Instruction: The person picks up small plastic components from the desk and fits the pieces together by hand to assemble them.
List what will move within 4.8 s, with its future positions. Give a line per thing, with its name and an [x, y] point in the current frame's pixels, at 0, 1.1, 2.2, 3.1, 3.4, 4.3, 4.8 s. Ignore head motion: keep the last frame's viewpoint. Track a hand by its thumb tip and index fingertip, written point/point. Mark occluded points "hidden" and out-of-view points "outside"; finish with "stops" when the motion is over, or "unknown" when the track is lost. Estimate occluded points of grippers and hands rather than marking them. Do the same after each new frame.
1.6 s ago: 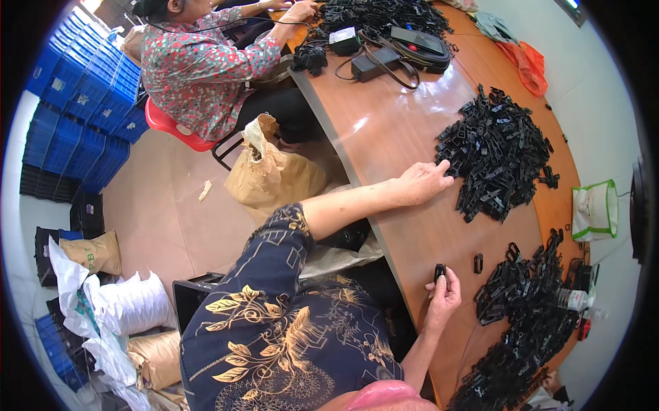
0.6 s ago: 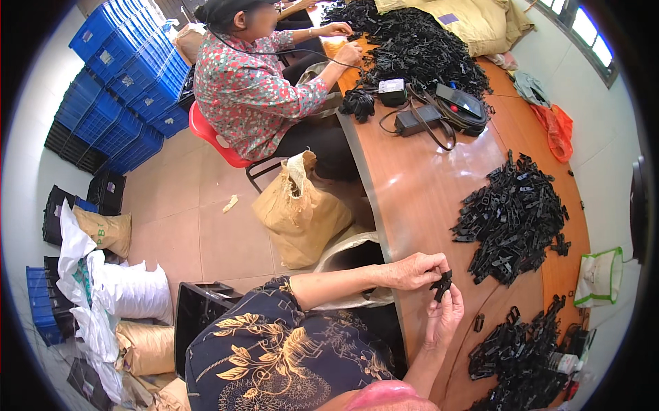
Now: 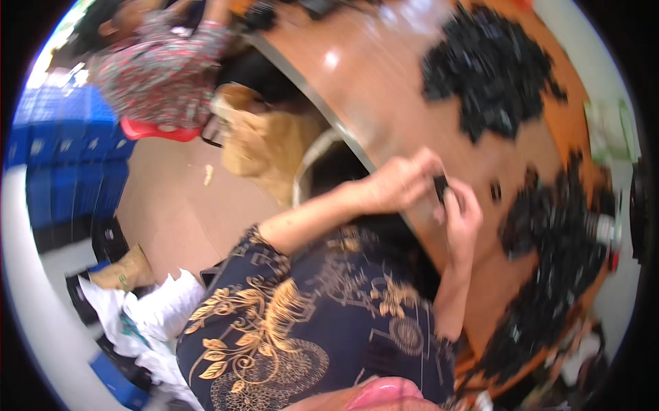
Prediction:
black plastic buckle frame with insert: [442, 189] [412, 218] [379, 218] hidden hidden hidden hidden
long black plastic lever: [440, 183] [402, 210] [374, 215] hidden hidden hidden hidden
black plastic rectangular frame: [495, 190] [495, 190] [495, 190] [495, 190] [498, 195] [491, 185] [476, 191]
small black plastic clip insert: hidden hidden hidden hidden hidden [498, 290] [504, 268]
left hand: [428, 181]/[437, 167] [410, 226]/[410, 219] [383, 225]/[377, 224] [420, 182]/[430, 174] [485, 189]/[505, 176] [479, 178]/[486, 170] [456, 181]/[468, 164]
right hand: [447, 192]/[444, 180] [415, 223]/[415, 220] [387, 225]/[386, 221] [499, 264]/[513, 265] [510, 199]/[538, 209] [491, 292]/[504, 288] [501, 270]/[510, 265]

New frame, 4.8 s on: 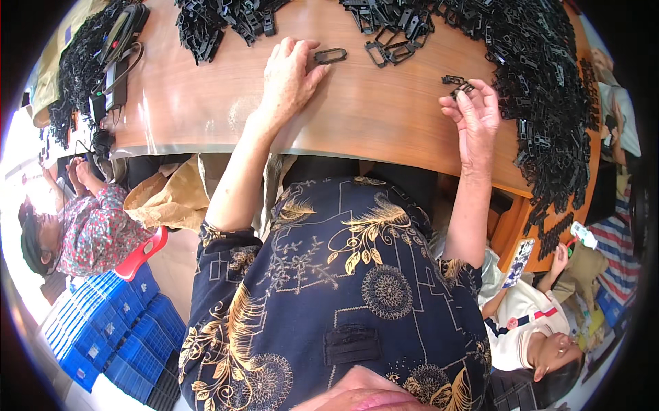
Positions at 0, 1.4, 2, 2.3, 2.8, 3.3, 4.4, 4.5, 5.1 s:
black plastic rectangular frame: [329, 57] [372, 109] [363, 110] [366, 108] [338, 97] [354, 111] [361, 83] [350, 84] hidden
small black plastic clip insert: [462, 90] [379, 107] [367, 111] [371, 107] [339, 94] [356, 112] hidden hidden hidden
long black plastic lever: hidden hidden hidden hidden [288, 72] [344, 100] [361, 84] [350, 85] hidden
small black plastic clip insert: [452, 80] [452, 80] [452, 80] [452, 80] [452, 80] [452, 80] [448, 78] [448, 78] [403, 91]
black plastic rectangular frame: hidden hidden hidden hidden hidden hidden [375, 54] [375, 54] [368, 90]
left hand: [322, 68]/[313, 44] [379, 119]/[380, 103] [323, 78]/[315, 64] [266, 35]/[249, 30] [308, 87]/[285, 46] [346, 121]/[343, 70] [366, 67]/[359, 69] [364, 59]/[359, 56] [360, 98]/[359, 80]
right hand: [460, 95]/[465, 81] [389, 120]/[385, 115] [374, 117]/[367, 99] [374, 114]/[370, 100] [348, 98]/[340, 87] [362, 106]/[355, 99] [425, 102]/[426, 92] [442, 94]/[443, 83] [414, 98]/[414, 94]

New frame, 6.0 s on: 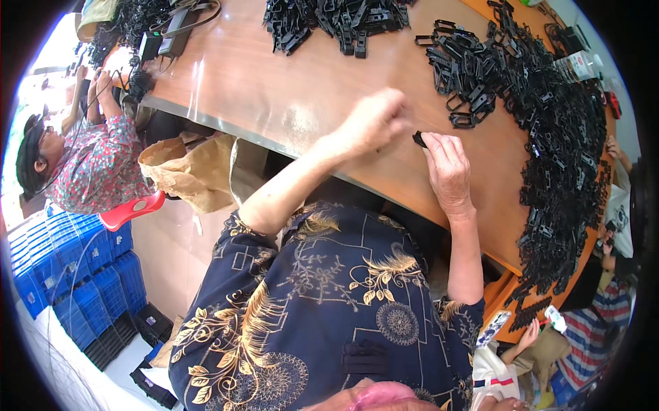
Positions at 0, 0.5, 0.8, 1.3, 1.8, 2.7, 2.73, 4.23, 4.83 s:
small black plastic clip insert: [421, 139] [424, 137] [424, 138] [423, 150] [421, 153] [400, 164] [399, 165] hidden hidden
black plastic rectangular frame: [420, 139] [422, 137] [422, 137] [422, 149] [419, 152] [398, 162] [397, 162] hidden hidden
long black plastic lever: hidden hidden [363, 64] [364, 55] [350, 57] [389, 156] [388, 157] hidden hidden
left hand: [405, 120]/[403, 105] [358, 47]/[336, 35] [357, 69]/[349, 55] [355, 79]/[350, 62] [344, 72]/[336, 60] [391, 167]/[396, 151] [392, 170]/[396, 155] [294, 145]/[288, 141] [436, 140]/[449, 122]
right hand: [430, 150]/[428, 137] [431, 146]/[430, 133] [431, 147]/[430, 134] [428, 157]/[429, 145] [425, 159]/[427, 147] [406, 167]/[405, 158] [405, 168]/[404, 159] [470, 131]/[466, 119] [516, 193]/[533, 186]

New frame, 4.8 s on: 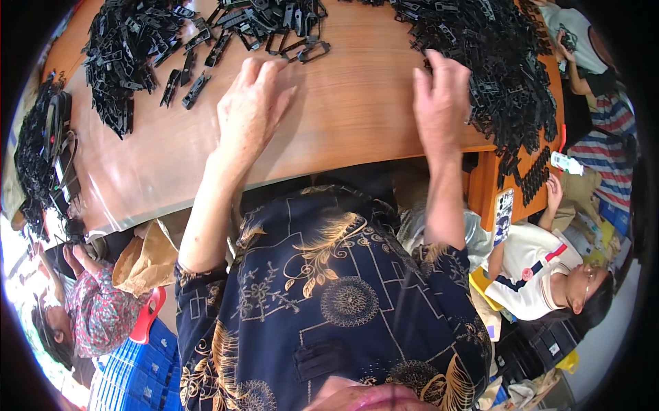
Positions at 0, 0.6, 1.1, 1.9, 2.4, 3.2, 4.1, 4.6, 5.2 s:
long black plastic lever: [196, 90] [196, 90] [196, 90] [196, 90] [196, 90] [196, 90] [196, 90] [195, 91] [229, 142]
black plastic rectangular frame: [314, 50] [271, 77] [267, 88] [261, 104] [256, 130] [256, 129] [253, 127] [261, 128] [256, 135]
small black plastic clip insert: hidden hidden hidden [333, 77] [266, 125] [263, 125] [259, 123] [266, 125] [261, 132]
small black plastic clip insert: hidden [370, 41] [379, 26] hidden hidden hidden hidden hidden hidden
left hand: [287, 92]/[284, 67] [272, 95]/[257, 85] [254, 110]/[246, 109] [255, 114]/[253, 106] [258, 138]/[252, 117] [259, 137]/[250, 120] [259, 132]/[248, 119] [208, 95]/[192, 87] [245, 143]/[233, 128]
right hand: [418, 71]/[429, 52] [380, 45]/[376, 32] [382, 37]/[380, 24] [341, 85]/[340, 79] [284, 126]/[271, 121] [278, 132]/[264, 129] [277, 128]/[264, 122] [278, 129]/[266, 119] [269, 133]/[263, 126]

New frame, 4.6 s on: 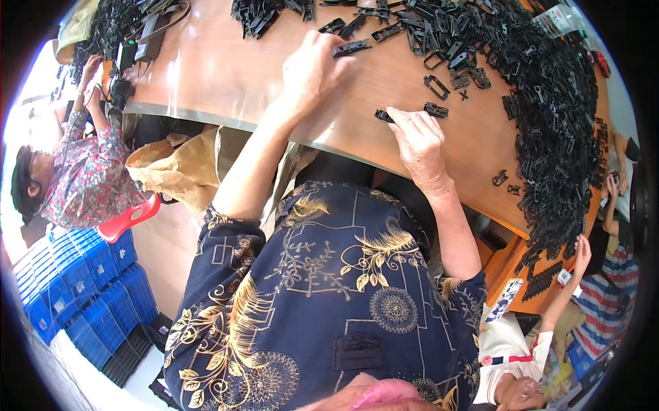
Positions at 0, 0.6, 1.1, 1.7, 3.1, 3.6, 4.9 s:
long black plastic lever: [351, 47] [368, 109] [370, 124] [380, 128] [405, 120] [382, 142] [388, 136]
black plastic rectangular frame: [384, 116] [385, 119] [383, 128] [388, 137] hidden hidden hidden
small black plastic clip insert: [386, 116] [387, 119] [385, 128] [390, 137] hidden hidden hidden
small black plastic clip insert: [436, 110] [436, 110] [436, 110] [436, 110] [426, 118] [415, 115] [437, 89]
small black plastic clip insert: hidden hidden hidden hidden [431, 117] [473, 124] [492, 98]
left hand: [349, 58]/[339, 42] [367, 119]/[365, 100] [364, 134]/[364, 115] [387, 134]/[385, 112] [418, 129]/[409, 121] [407, 110]/[402, 111] [414, 101]/[414, 99]
right hand: [393, 126]/[391, 112] [393, 124]/[390, 116] [388, 129]/[386, 125] [395, 143]/[396, 134] [427, 123]/[426, 118] [471, 125]/[473, 120] [442, 105]/[445, 99]

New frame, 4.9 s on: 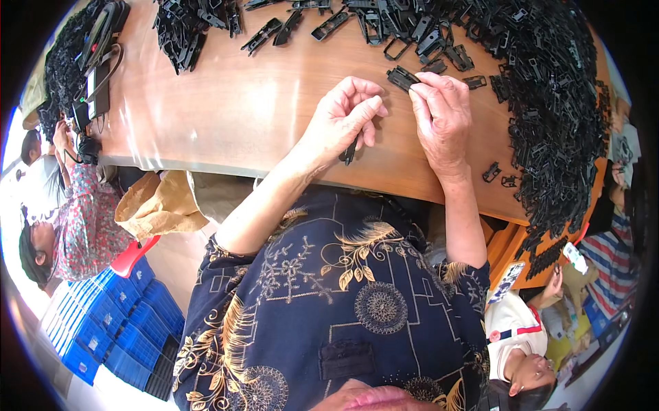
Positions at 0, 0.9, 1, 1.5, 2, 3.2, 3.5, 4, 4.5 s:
long black plastic lever: [349, 151] [326, 143] [324, 142] [311, 138] [327, 169] [318, 174] [316, 175] [259, 195] hidden
small black plastic clip insert: [405, 79] [394, 74] [394, 73] [401, 94] [380, 136] [354, 139] [344, 131] hidden hidden
black plastic rectangular frame: [403, 79] [392, 75] [393, 74] [399, 97] [378, 139] [348, 141] [338, 133] [249, 165] hidden
long black plastic lever: [329, 26] [334, 21] [332, 37] [342, 106] [366, 142] [343, 143] [333, 137] [240, 176] hidden
left hand: [377, 99]/[380, 93] [332, 34]/[327, 23] [328, 42]/[323, 36] [320, 90]/[344, 86] [362, 115]/[376, 121] [361, 144]/[362, 139] [352, 136]/[354, 134] [239, 157]/[255, 158] [253, 144]/[260, 141]
right hand: [414, 94]/[416, 87] [402, 87]/[401, 70] [403, 86]/[402, 69] [411, 96]/[407, 81] [388, 136]/[385, 128] [365, 137]/[366, 136] [356, 129]/[358, 131] [374, 113]/[374, 119] [379, 114]/[382, 122]

